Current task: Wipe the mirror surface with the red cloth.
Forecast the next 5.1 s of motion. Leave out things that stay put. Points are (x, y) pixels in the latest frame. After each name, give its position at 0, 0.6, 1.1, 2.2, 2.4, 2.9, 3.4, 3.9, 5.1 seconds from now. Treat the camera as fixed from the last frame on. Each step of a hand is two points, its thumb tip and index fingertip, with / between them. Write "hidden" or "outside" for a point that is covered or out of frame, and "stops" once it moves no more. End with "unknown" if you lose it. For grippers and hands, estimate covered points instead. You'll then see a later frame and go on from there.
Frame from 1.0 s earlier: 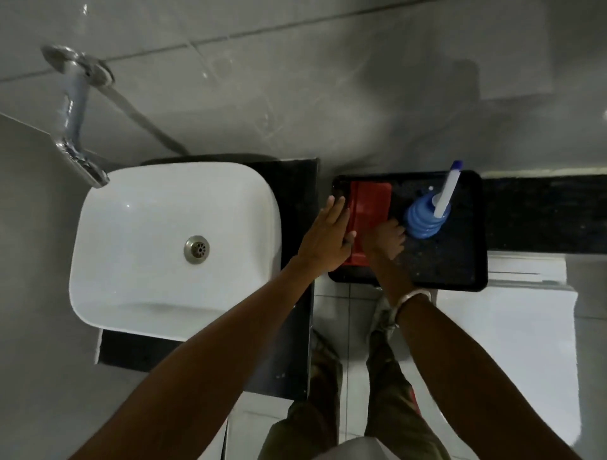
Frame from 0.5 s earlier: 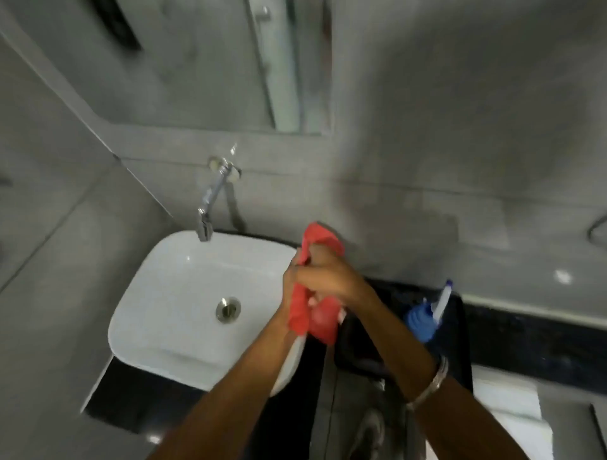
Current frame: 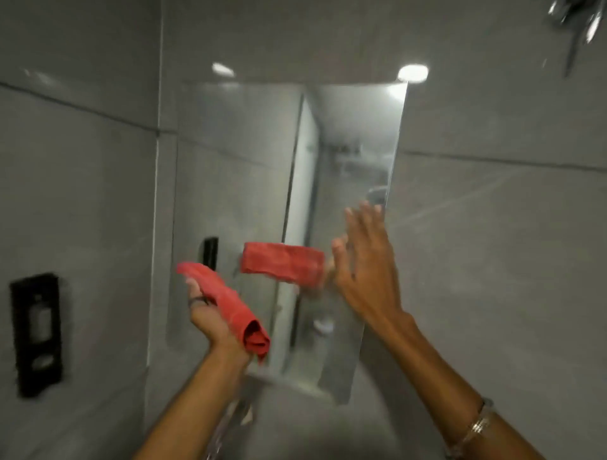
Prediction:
red cloth: (226, 308) (297, 138) (353, 113) (340, 347) (332, 389) (365, 215) (354, 126) (245, 130) (181, 314)
left hand: (191, 263)/(189, 249) (317, 113)/(297, 78) (385, 120)/(402, 77) (366, 365)/(367, 332) (355, 403)/(359, 373) (397, 208)/(386, 167) (386, 119)/(377, 76) (258, 111)/(248, 78) (192, 303)/(181, 277)
right hand: (338, 242)/(350, 213) (418, 140)/(445, 100) (422, 139)/(445, 100) (391, 262)/(406, 230) (391, 263)/(405, 231) (417, 210)/(433, 175) (405, 118)/(411, 79) (302, 96)/(296, 68) (271, 278)/(270, 241)

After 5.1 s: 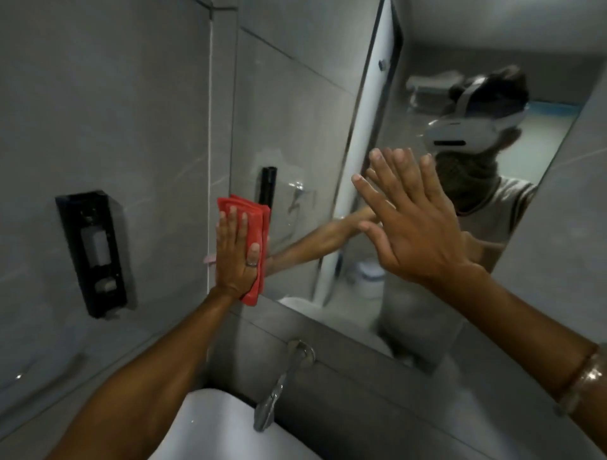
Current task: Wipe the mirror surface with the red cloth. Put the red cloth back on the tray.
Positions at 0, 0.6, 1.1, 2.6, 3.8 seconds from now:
red cloth: (243, 247) (434, 321) (380, 200) (429, 293) outside
left hand: (255, 236)/(242, 205) (469, 323)/(453, 280) (413, 198)/(415, 149) (453, 310)/(484, 290) outside
right hand: (359, 216)/(362, 164) (518, 258)/(533, 204) (499, 193)/(509, 134) (583, 244)/(585, 214) outside

